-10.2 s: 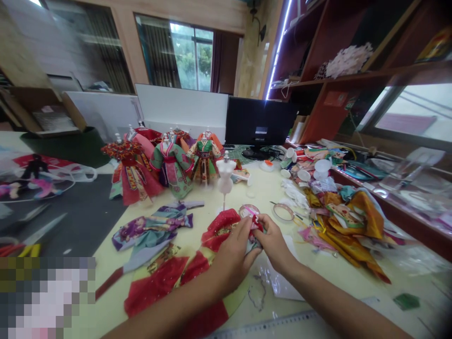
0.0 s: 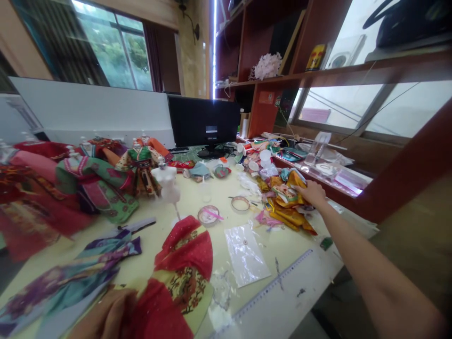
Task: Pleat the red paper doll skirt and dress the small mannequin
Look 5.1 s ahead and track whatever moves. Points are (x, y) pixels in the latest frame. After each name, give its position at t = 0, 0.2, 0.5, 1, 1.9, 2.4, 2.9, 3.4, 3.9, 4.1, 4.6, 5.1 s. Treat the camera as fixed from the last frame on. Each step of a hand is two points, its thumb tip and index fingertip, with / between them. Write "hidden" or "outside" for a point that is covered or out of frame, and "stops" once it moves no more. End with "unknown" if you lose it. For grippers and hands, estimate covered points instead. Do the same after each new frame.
golden satin garment: (291, 202) (294, 200) (293, 202) (297, 202) (285, 212) stops
cream floral fabric piece with green trim: (285, 193) (285, 193) (285, 193) (285, 198) (299, 181) (275, 196) (201, 266) (164, 299) (157, 295) (153, 292) (139, 302) (153, 303)
small white square sheet: hidden hidden hidden hidden (285, 200) (270, 209) (206, 294) outside outside stops
right hand: (298, 185)/(302, 183) (310, 182)/(308, 181) (302, 183)/(303, 180) (287, 197)/(289, 192) (310, 175)/(307, 176) (287, 181)/(280, 181) (222, 228)/(215, 226) (195, 253)/(190, 248) (189, 258)/(185, 247) (187, 257)/(187, 253) (184, 277)/(185, 257) (188, 279)/(185, 259)

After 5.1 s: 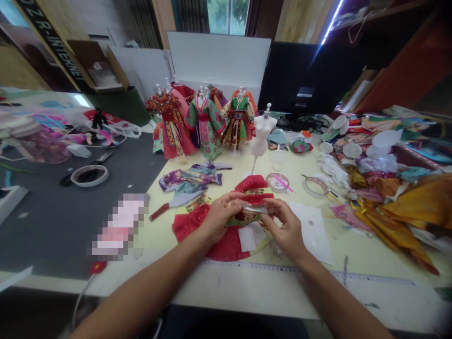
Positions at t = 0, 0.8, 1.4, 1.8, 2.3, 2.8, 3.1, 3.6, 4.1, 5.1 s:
cream floral fabric piece with green trim: (247, 213) (242, 213) (242, 213) (245, 212) (234, 204) (245, 215) (246, 227) (246, 231) (242, 225) hidden
left hand: (246, 205)/(243, 196) (241, 200)/(237, 192) (241, 200)/(237, 193) (237, 200)/(234, 193) (230, 192)/(225, 187) (245, 203)/(245, 197) (255, 211)/(255, 205) (256, 213)/(255, 206) (254, 215)/(251, 202) (254, 207)/(250, 197)
right hand: (263, 216)/(264, 200) (273, 204)/(271, 203) (262, 213)/(261, 205) (274, 205)/(270, 205) (292, 199)/(291, 197) (265, 214)/(263, 213) (260, 215)/(256, 214) (258, 216)/(253, 217) (248, 227)/(246, 215) unknown

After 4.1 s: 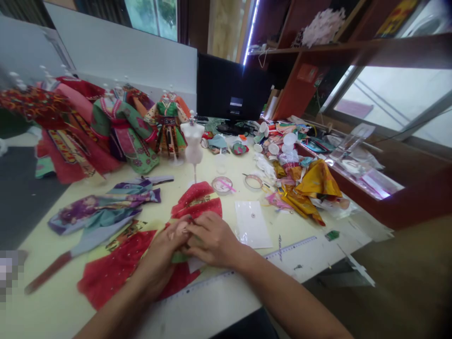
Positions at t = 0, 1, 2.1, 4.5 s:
left hand: (194, 231)/(192, 216) (192, 223)/(192, 210) (174, 215)/(177, 212) (167, 208)/(184, 205)

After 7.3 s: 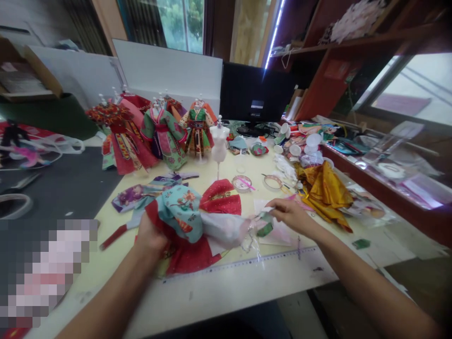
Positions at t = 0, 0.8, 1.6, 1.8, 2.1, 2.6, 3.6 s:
turquoise floral doll robe with red trim: (187, 215) (199, 210) (208, 213) (214, 212) (207, 209) (210, 208) (206, 202)
left hand: (165, 200)/(172, 188) (173, 200)/(170, 188) (230, 207)/(233, 210) (220, 201)/(221, 206) (198, 196)/(198, 200) (193, 199)/(196, 201) (205, 185)/(208, 191)
right hand: (271, 210)/(267, 214) (303, 182)/(302, 183) (237, 190)/(234, 195) (248, 181)/(245, 187) (256, 186)/(255, 188) (224, 212)/(224, 209) (211, 199)/(202, 173)

